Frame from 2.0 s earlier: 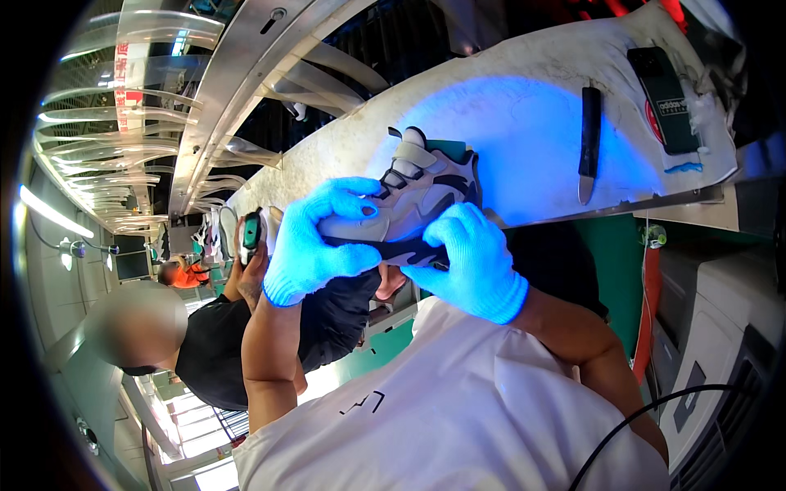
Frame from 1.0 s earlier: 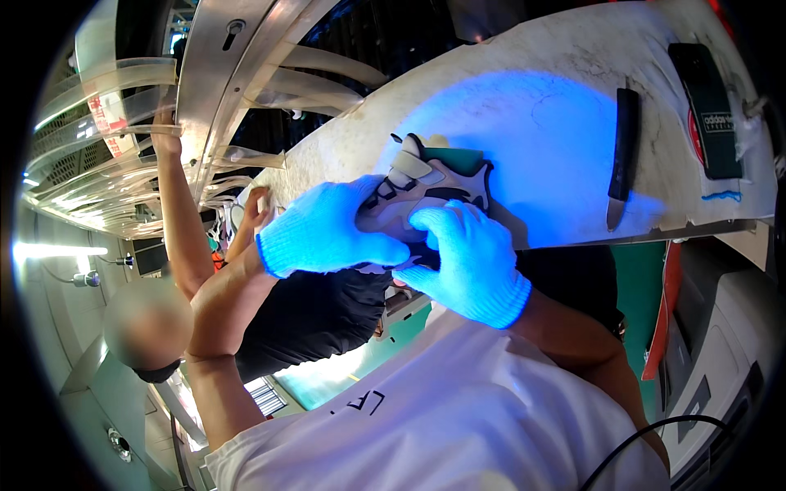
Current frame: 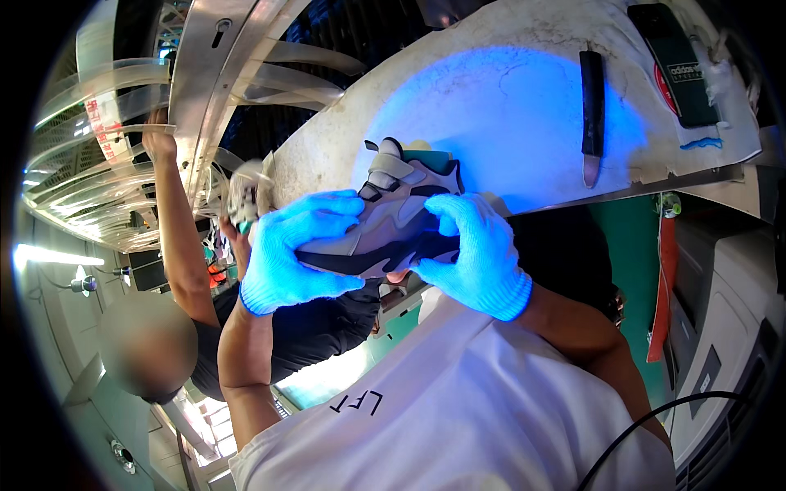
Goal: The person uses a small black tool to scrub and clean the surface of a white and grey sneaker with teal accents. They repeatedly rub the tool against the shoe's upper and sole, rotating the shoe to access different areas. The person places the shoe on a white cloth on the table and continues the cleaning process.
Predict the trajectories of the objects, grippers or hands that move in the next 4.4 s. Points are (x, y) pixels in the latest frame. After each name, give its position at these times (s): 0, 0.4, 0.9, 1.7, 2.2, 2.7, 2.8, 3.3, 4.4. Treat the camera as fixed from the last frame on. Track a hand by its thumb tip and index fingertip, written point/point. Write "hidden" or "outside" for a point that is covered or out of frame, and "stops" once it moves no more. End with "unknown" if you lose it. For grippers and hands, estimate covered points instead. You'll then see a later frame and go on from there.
white and grey sneaker with teal insert: (391, 221) (385, 220) (395, 222) (390, 218) (396, 204) (404, 245) (420, 232) (482, 210) (426, 264)
left hand: (359, 284)/(347, 233) (356, 283)/(344, 225) (367, 282)/(354, 227) (364, 272)/(354, 186) (413, 234)/(361, 197) (362, 317)/(354, 226) (394, 293)/(366, 205) (483, 279)/(457, 233) (429, 370)/(411, 358)
right hand: (417, 260)/(430, 203) (417, 264)/(429, 199) (417, 270)/(425, 190) (409, 263)/(425, 198) (399, 262)/(412, 200) (443, 279)/(466, 202) (456, 267)/(480, 192) (496, 281)/(548, 189) (396, 385)/(399, 314)

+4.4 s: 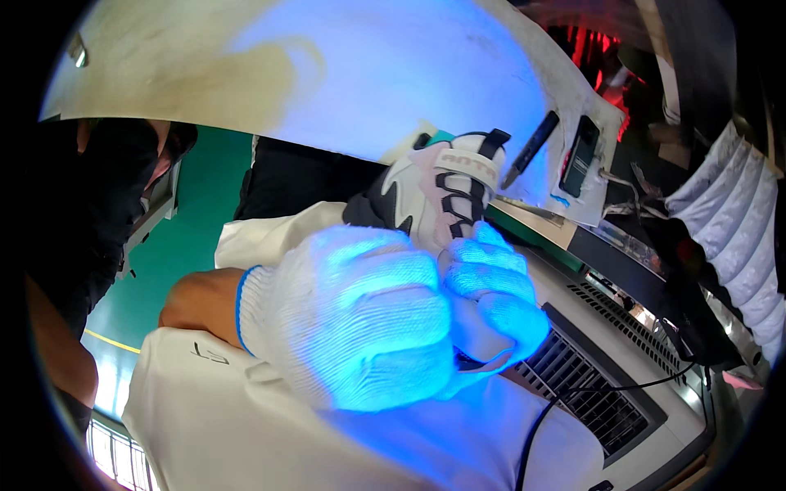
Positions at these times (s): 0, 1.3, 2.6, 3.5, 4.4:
white and grey sneaker with teal insert: (440, 221) (450, 245) (460, 151) (462, 150) (446, 110)
left hand: (418, 354)/(412, 347) (416, 280)/(425, 220) (414, 194)/(437, 162) (430, 184)/(451, 141) (395, 104)/(472, 31)
right hand: (398, 390)/(451, 294) (440, 348)/(496, 309) (451, 214)/(488, 162) (451, 209)/(496, 151) (527, 101)/(477, 93)

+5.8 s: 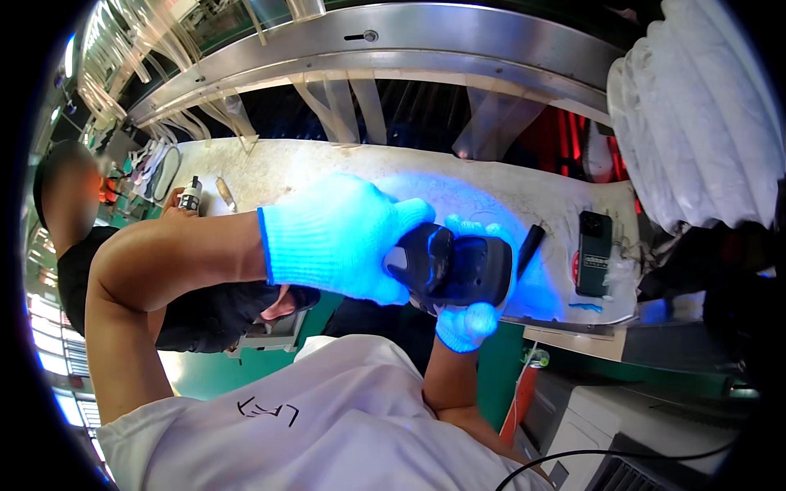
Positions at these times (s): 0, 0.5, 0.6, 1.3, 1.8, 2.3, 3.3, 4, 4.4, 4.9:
white and grey sneaker with teal insert: (447, 265) (442, 279) (445, 280) (479, 296) (475, 304) (446, 331) (431, 344) (343, 285) (336, 274) (344, 262)
black-handled scraper knife: (528, 252) (528, 252) (528, 252) (528, 252) (528, 252) (528, 252) (528, 252) (463, 266) (363, 256) (401, 258)
left hand: (394, 293)/(410, 223) (397, 301)/(407, 242) (407, 299)/(411, 246) (438, 305)/(450, 273) (432, 314)/(443, 285) (442, 370)/(438, 331) (401, 370)/(407, 339) (327, 337)/(316, 236) (333, 332)/(326, 218) (335, 318)/(333, 220)
right hand: (480, 325)/(486, 222) (434, 372)/(467, 235) (435, 375)/(467, 234) (523, 316)/(518, 236) (493, 307)/(513, 249) (478, 373)/(507, 299) (440, 379)/(483, 329) (460, 231)/(464, 230) (418, 179)/(390, 197) (466, 201)/(429, 215)

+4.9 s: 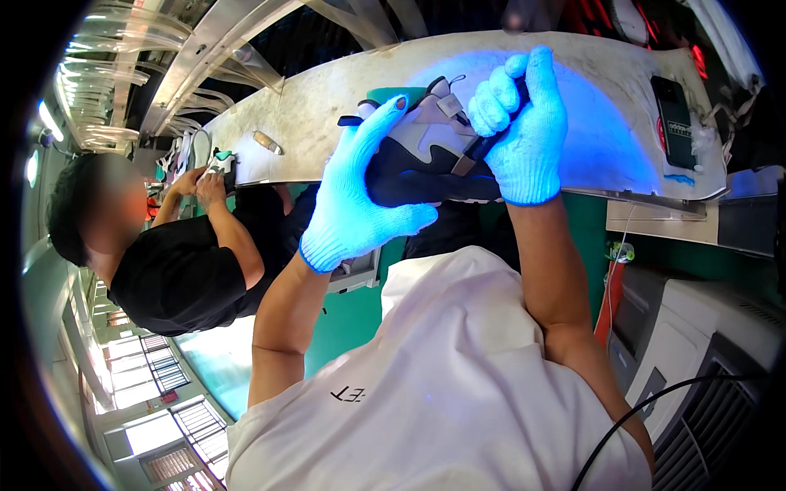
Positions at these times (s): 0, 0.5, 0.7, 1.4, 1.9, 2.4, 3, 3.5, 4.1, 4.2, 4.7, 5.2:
white and grey sneaker with teal insert: (426, 147) (420, 152) (416, 156) (407, 170) (471, 132) (466, 140) (468, 145) (486, 146) (477, 149) (478, 144) (493, 146) (530, 136)
black-handled scraper knife: (491, 129) (480, 135) (477, 138) (443, 148) (510, 104) (489, 112) (483, 116) (543, 128) (540, 111) (539, 109) (538, 102) (591, 137)
left hand: (428, 217)/(402, 103) (409, 193)/(397, 126) (407, 192)/(394, 125) (408, 209)/(375, 122) (467, 188)/(457, 92) (466, 191)/(455, 94) (472, 193)/(455, 104) (473, 180)/(452, 108) (482, 186)/(446, 116) (483, 183)/(446, 101) (481, 136)/(471, 80) (530, 173)/(544, 107)
right hand: (549, 54)/(513, 72) (535, 61)/(497, 80) (527, 58)/(493, 88) (432, 85)/(428, 121) (509, 27)/(500, 58) (478, 39)/(476, 69) (462, 57)/(462, 88) (555, 50)/(546, 71) (501, 183)/(521, 135) (503, 187)/(520, 136) (520, 123)/(530, 125) (565, 96)/(562, 100)

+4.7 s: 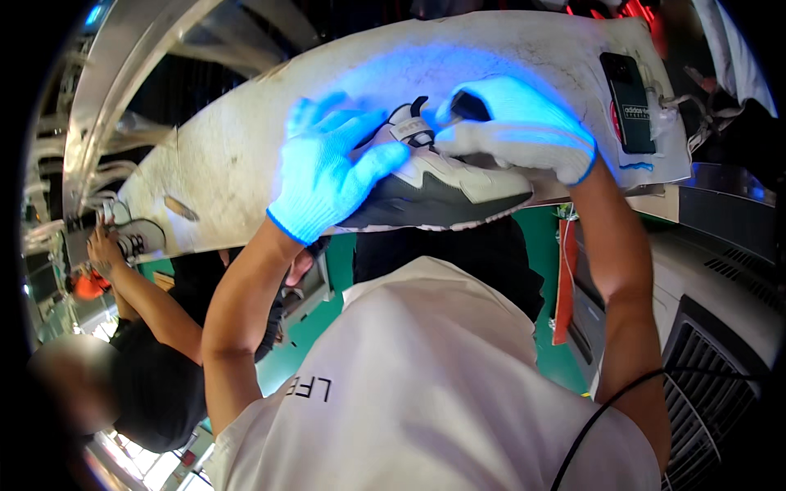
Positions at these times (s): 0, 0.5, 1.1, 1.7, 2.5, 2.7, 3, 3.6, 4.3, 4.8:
white and grey sneaker with teal insert: (424, 178) (468, 165) (382, 171) (405, 163) (405, 178) (400, 187) (397, 189) (393, 184) (396, 183) (402, 178)
black-handled scraper knife: (470, 110) (537, 138) (481, 117) (492, 93) (487, 142) (469, 154) (463, 159) (465, 164) (467, 152) (480, 149)
left hand: (407, 170)/(384, 98) (478, 231)/(491, 152) (362, 237)/(314, 148) (409, 215)/(402, 101) (401, 233)/(404, 132) (412, 238)/(395, 145) (417, 238)/(394, 147) (415, 238)/(395, 155) (424, 236)/(413, 167) (422, 242)/(410, 170)
right hand: (453, 144)/(463, 137) (503, 96)/(498, 96) (411, 105)/(431, 108) (487, 18)/(471, 41) (495, 58)/(483, 89) (501, 67)/(479, 93) (523, 75)/(488, 105) (464, 61)/(463, 123) (530, 83)/(495, 108) (521, 74)/(494, 112)

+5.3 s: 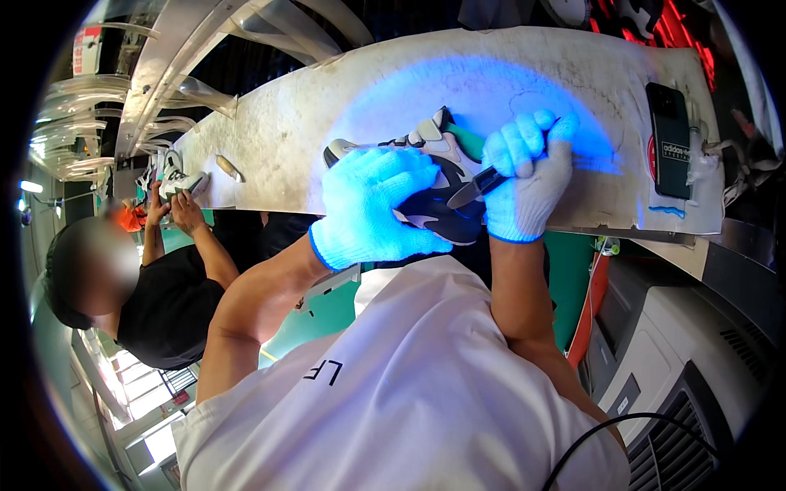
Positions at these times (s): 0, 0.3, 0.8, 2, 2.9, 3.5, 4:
white and grey sneaker with teal insert: (420, 176) (421, 177) (421, 176) (424, 166) (417, 161) (405, 131) (393, 160)
black-handled scraper knife: (504, 169) (500, 176) (492, 164) (498, 161) (493, 154) (545, 77) (556, 101)
left hand: (444, 236)/(436, 178) (449, 240)/(436, 179) (446, 239)/(437, 178) (458, 244)/(445, 177) (452, 235)/(452, 183) (455, 178)/(425, 120) (429, 243)/(401, 199)
right hand: (577, 120)/(549, 129) (551, 112)/(536, 140) (519, 96)/(501, 127) (518, 89)/(500, 118) (504, 83)/(505, 129) (506, 51)/(529, 40) (437, 196)/(462, 122)

